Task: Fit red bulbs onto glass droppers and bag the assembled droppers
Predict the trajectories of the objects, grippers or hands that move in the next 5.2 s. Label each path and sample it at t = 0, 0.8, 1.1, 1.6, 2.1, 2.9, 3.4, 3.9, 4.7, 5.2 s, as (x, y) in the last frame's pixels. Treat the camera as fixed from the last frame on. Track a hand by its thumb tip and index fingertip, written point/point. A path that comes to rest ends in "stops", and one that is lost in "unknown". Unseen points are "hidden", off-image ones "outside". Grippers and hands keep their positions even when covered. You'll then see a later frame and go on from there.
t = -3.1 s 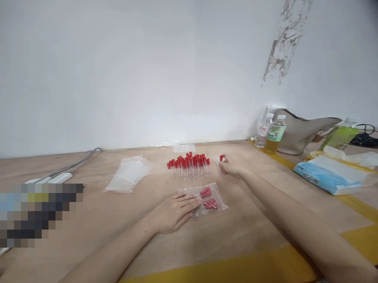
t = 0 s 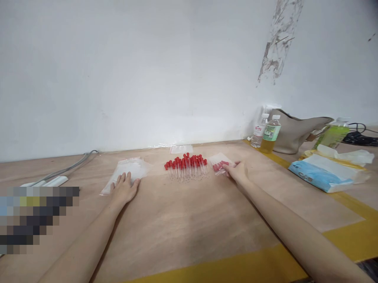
clear zip bag: (127, 173) (166, 171) (203, 223) (200, 216) (191, 203) (190, 205) (190, 201) (195, 202) (196, 199) (197, 196)
glass dropper with red bulb: hidden hidden (213, 159) (220, 176) (221, 182) (210, 190) (202, 198) (205, 199) (198, 204) (198, 200)
left hand: (137, 178)/(130, 174) (155, 182)/(160, 176) (177, 201)/(189, 197) (186, 214)/(200, 214) (193, 213)/(197, 198) (192, 217)/(193, 196) (193, 209)/(193, 194) (188, 210)/(193, 196) (187, 207)/(193, 200) (184, 202)/(191, 196)

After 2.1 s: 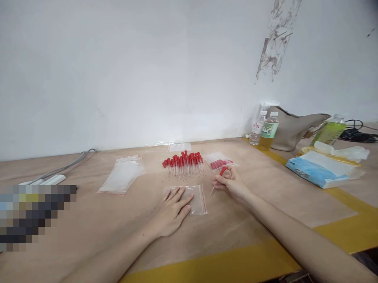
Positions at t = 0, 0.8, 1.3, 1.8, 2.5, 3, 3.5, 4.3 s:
clear zip bag: (188, 200) (187, 202) (187, 199) (192, 200) (194, 196) (194, 194) stops
glass dropper with red bulb: (218, 179) (207, 188) (199, 195) (202, 197) (195, 201) (195, 198) (195, 198) (198, 196)
glass dropper with red bulb: hidden hidden hidden hidden hidden hidden (200, 159) (219, 176)
left hand: (190, 210)/(194, 195) (189, 214)/(191, 193) (190, 207)/(190, 191) (185, 207)/(190, 193) (184, 205)/(190, 197) (181, 199)/(188, 193) (182, 202)/(188, 194) (184, 203)/(183, 202)
right hand: (216, 177)/(223, 168) (207, 188)/(209, 184) (200, 197)/(202, 194) (206, 194)/(207, 195) (205, 196)/(208, 199) (204, 165)/(204, 163) (197, 162)/(197, 159) (216, 173)/(224, 170)

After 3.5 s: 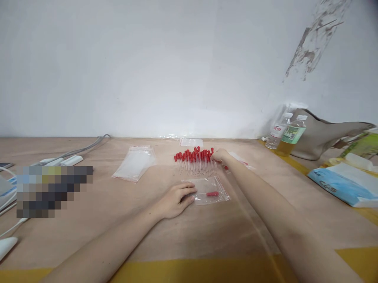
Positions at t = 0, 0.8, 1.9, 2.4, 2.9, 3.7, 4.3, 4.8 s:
glass dropper with red bulb: (213, 156) (234, 176) (215, 191) (214, 194) (214, 194) (214, 194) hidden hidden
glass dropper with red bulb: hidden hidden hidden hidden (216, 159) (236, 167) (227, 186) (213, 191)
left hand: (194, 198)/(200, 190) (196, 199)/(195, 197) (199, 198)/(204, 190) (197, 195)/(196, 198) (197, 198)/(205, 193) (197, 199)/(205, 193) (197, 199)/(204, 187) (198, 199)/(204, 186)
right hand: (209, 159)/(209, 156) (231, 173)/(239, 171) (222, 187)/(226, 191) (224, 181)/(227, 174) (212, 154)/(212, 153) (239, 157)/(240, 154) (227, 188)/(231, 185) (220, 188)/(223, 188)

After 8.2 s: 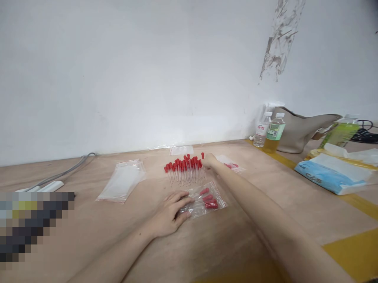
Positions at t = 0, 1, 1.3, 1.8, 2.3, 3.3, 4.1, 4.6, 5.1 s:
clear zip bag: (203, 200) (206, 203) (205, 203) (205, 203) (204, 203) (218, 169) (223, 169) stops
clear zip bag: hidden hidden hidden hidden hidden hidden (126, 177) (153, 179) (193, 226)
glass dropper with red bulb: (204, 163) (221, 182) (220, 182) (212, 190) hidden hidden hidden hidden hidden
glass dropper with red bulb: hidden hidden hidden hidden hidden hidden hidden (226, 174) (226, 181)
left hand: (189, 214)/(195, 201) (190, 214)/(194, 202) (190, 214)/(194, 201) (190, 213)/(194, 201) (190, 213)/(194, 197) (186, 210)/(190, 200) (127, 186)/(121, 188) (147, 185)/(152, 182) (196, 225)/(195, 203)
right hand: (200, 161)/(199, 157) (220, 181)/(227, 174) (219, 181)/(224, 175) (213, 190)/(215, 186) (214, 181)/(215, 181) (220, 168)/(228, 166) unknown

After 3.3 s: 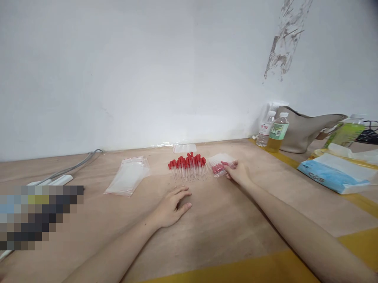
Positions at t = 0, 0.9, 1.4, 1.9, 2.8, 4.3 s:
clear zip bag: hidden (131, 172) (158, 174) (197, 219) (199, 206) (203, 198)
glass dropper with red bulb: hidden hidden (229, 171) (229, 178) (225, 185) (208, 199)
left hand: (190, 204)/(193, 195) (133, 181)/(126, 183) (152, 180)/(156, 177) (199, 217)/(198, 198) (201, 221)/(206, 203) (191, 213)/(196, 196)

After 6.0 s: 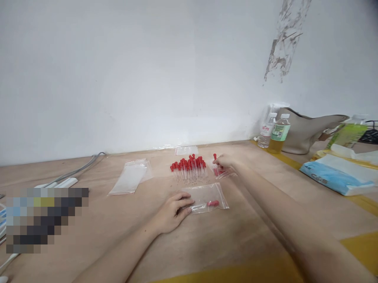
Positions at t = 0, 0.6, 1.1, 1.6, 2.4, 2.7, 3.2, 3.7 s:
glass dropper with red bulb: hidden (230, 180) (217, 192) (209, 201) stops
left hand: (191, 209)/(197, 202) (192, 210)/(197, 200) (192, 209)/(196, 194) (192, 210)/(196, 198) stops

